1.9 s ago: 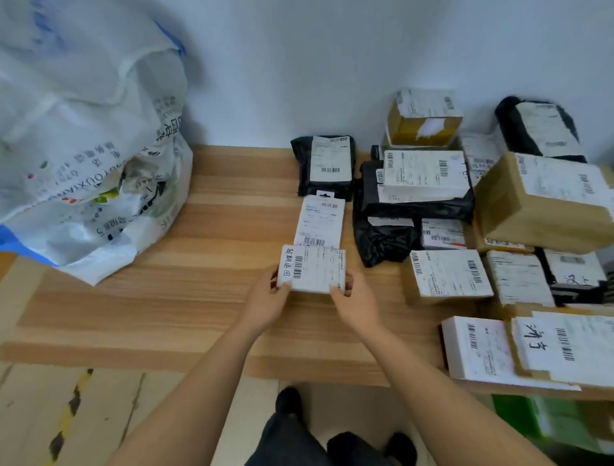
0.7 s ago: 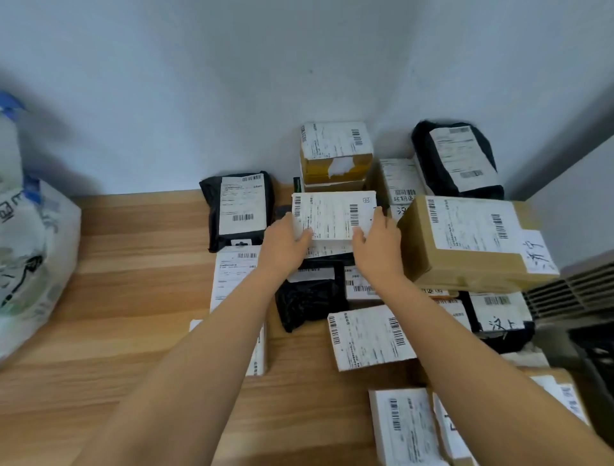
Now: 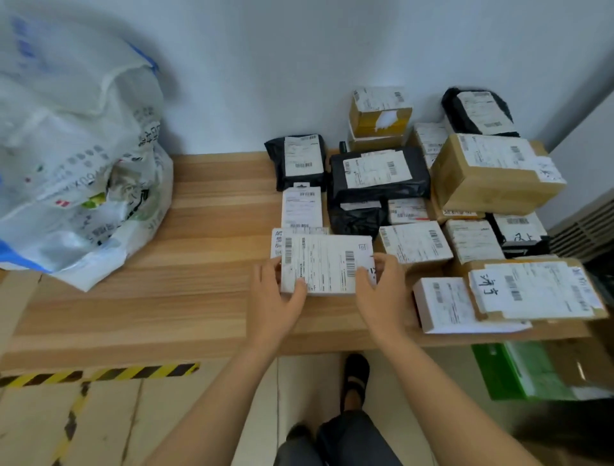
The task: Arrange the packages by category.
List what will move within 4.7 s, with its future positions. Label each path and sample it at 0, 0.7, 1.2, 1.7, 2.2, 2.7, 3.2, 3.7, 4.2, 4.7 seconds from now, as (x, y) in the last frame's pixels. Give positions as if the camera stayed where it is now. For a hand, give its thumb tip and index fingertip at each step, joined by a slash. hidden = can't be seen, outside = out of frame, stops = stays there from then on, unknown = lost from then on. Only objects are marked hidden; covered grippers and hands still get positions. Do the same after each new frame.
flat white box: (327, 264) (305, 300) (307, 306) stops
flat black rectangular package: (378, 174) (378, 174) (378, 174) (377, 167) (372, 157) (313, 164) (260, 149) (249, 163) (267, 163) (271, 166)
left hand: (301, 277)/(286, 259) (278, 312)/(271, 296) (317, 227)/(314, 219) (350, 181)/(328, 172) (340, 162)/(330, 154) (280, 161)/(271, 146) (259, 157)/(238, 150) (236, 167)/(238, 158) (252, 167)/(256, 159) (262, 178)/(250, 167)
right hand: (362, 264)/(370, 254) (336, 305)/(339, 289) (375, 230)/(377, 218) (396, 172)/(409, 156) (393, 162)/(419, 148) (335, 207)/(351, 148) (266, 187)/(297, 145) (261, 189)/(268, 163) (274, 192)/(278, 172) (300, 189)/(304, 175)

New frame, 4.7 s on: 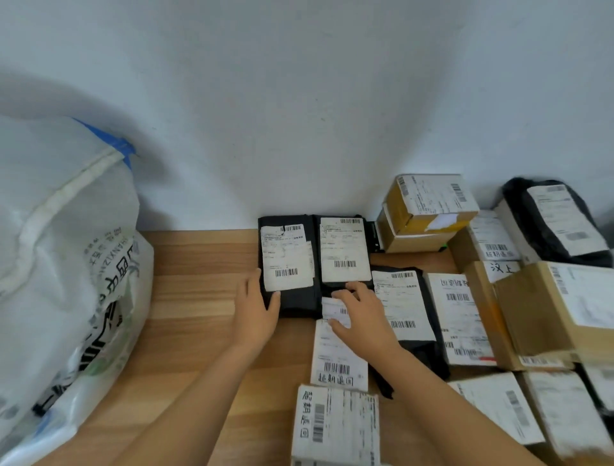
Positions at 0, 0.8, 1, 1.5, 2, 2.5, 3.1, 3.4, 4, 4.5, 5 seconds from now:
small brown box with white label: (337, 425) (337, 425) (337, 425) (337, 425) (337, 425) (337, 425) (363, 426) (361, 426) (401, 353) (404, 317) (406, 323)
crumpled black bag package: (406, 317) (406, 317) (406, 317) (404, 322) (370, 322) (251, 379) (274, 399) (273, 398) (284, 388) (293, 386) (283, 377)
left hand: (276, 291)/(259, 270) (342, 387)/(334, 367) (341, 371)/(330, 347) (327, 350)/(319, 327) (283, 336)/(274, 314) (230, 380)/(220, 347) (260, 378)/(248, 346) (281, 453)/(288, 398) (301, 443)/(303, 383) (328, 433)/(315, 368) (314, 411)/(307, 362)
right hand: (329, 315)/(332, 289) (364, 377)/(365, 358) (397, 355)/(403, 337) (374, 334)/(416, 302) (341, 339)/(389, 293) (222, 408)/(262, 348) (310, 441)/(327, 380) outside/(337, 384) (421, 373)/(369, 337) (404, 363)/(383, 320) (415, 364)/(384, 347)

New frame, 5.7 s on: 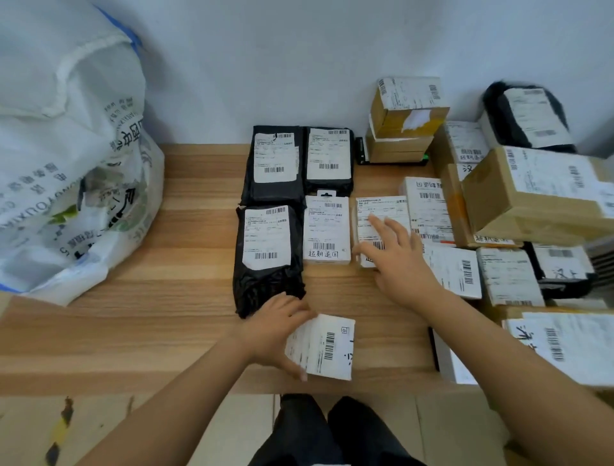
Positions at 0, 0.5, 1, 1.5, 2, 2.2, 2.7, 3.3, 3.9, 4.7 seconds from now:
small brown box with white label: (381, 229) (402, 248) (411, 258) (402, 268) (392, 225) (385, 201) (372, 187) (380, 174) stops
flat white box: (317, 344) (326, 319) (330, 332) (329, 327) (328, 302) stops
small yellow-taped box: (409, 106) (409, 106) (409, 106) (409, 106) (409, 106) (409, 106) (409, 106) (410, 103) (367, 188) (375, 229)
left hand: (308, 372)/(317, 307) (350, 352)/(302, 314) (319, 358)/(351, 322) (354, 382)/(356, 325) (349, 336)/(344, 294) (313, 273)/(316, 249) (316, 217)/(320, 197) (403, 88)/(395, 87) (351, 163)/(346, 149) (328, 282)/(324, 239)
right hand: (387, 267)/(355, 250) (404, 287)/(372, 272) (406, 299)/(381, 281) (398, 308)/(372, 288) (388, 261)/(364, 242) (383, 230)/(357, 215) (368, 216)/(363, 182) (432, 97)/(444, 92) (364, 219)/(402, 176) (352, 255)/(403, 238)

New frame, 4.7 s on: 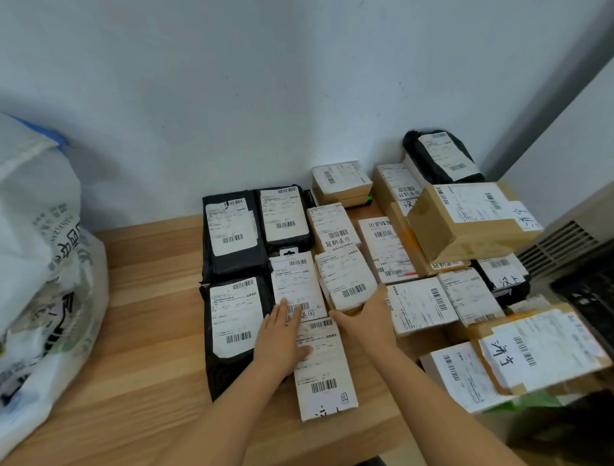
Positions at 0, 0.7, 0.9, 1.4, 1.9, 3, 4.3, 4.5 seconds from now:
small cardboard box with white top: (342, 183) (342, 183) (342, 183) (349, 174) (314, 198) (377, 356) (365, 330) (365, 330)
left hand: (312, 342)/(298, 298) (315, 257)/(308, 239) (322, 220)/(312, 204) (339, 180)/(328, 170) (308, 212)/(281, 198) (388, 372)/(365, 347) (501, 340)/(475, 312) (518, 346)/(475, 314)
right hand: (331, 311)/(373, 282) (364, 250)/(367, 241) (362, 211)/(367, 200) (367, 175)/(373, 173) (336, 181)/(348, 177) (399, 360)/(392, 334) (542, 337)/(540, 321) (574, 348)/(591, 326)

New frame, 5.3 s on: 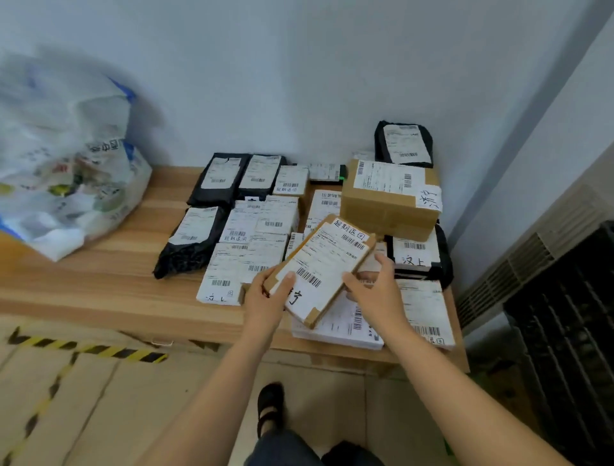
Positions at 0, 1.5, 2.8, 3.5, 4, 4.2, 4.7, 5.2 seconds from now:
flat brown box with large handwritten label: (321, 270) (234, 214) stops
large brown cardboard box: (391, 197) (391, 197) (374, 196) (359, 203) (297, 180) (275, 173) (196, 186) (131, 286)
left hand: (293, 273)/(282, 269) (217, 219)/(219, 208) (360, 179)/(340, 166) (367, 192)/(329, 185) (281, 180)/(270, 166) (258, 168)/(247, 155) (169, 186)/(165, 168) (98, 298)/(95, 272)
right hand: (346, 272)/(373, 251) (248, 213)/(247, 207) (408, 198)/(420, 190) (388, 190)/(393, 189) (317, 180)/(326, 162) (291, 170)/(302, 154) (207, 186)/(220, 169) (134, 295)/(159, 272)

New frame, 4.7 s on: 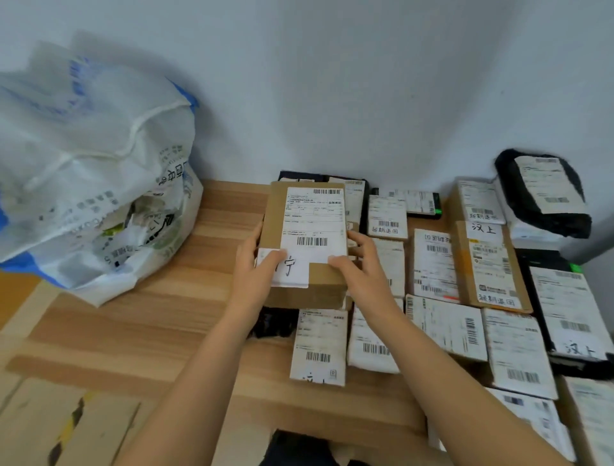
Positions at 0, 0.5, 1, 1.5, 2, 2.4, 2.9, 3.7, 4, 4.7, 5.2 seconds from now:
large brown cardboard box: (305, 243) (225, 387) (247, 358) (244, 362) (244, 362) (244, 362) (244, 362) (244, 362) (244, 362) (244, 362) hidden
slim brown box with orange tape: (490, 266) (490, 266) (490, 266) (490, 266) (490, 266) (490, 266) (482, 267) (434, 246) (391, 255) (324, 199) (317, 189)
left hand: (284, 253)/(268, 221) (195, 414)/(185, 371) (214, 393)/(214, 347) (232, 374)/(240, 353) (387, 401)/(389, 394) (482, 380)/(483, 376) (444, 292)/(444, 285) (413, 281)/(410, 272) (378, 234)/(344, 217) (296, 191)/(286, 187) (292, 187)/(279, 177)
right hand: (332, 253)/(346, 228) (248, 417)/(270, 371) (262, 397)/(273, 355) (283, 395)/(291, 372) (447, 433)/(453, 421) (554, 406)/(553, 389) (484, 298)/(515, 283) (455, 291)/(481, 247) (428, 297)/(430, 240) (353, 213)/(365, 188) (341, 197)/(342, 181)

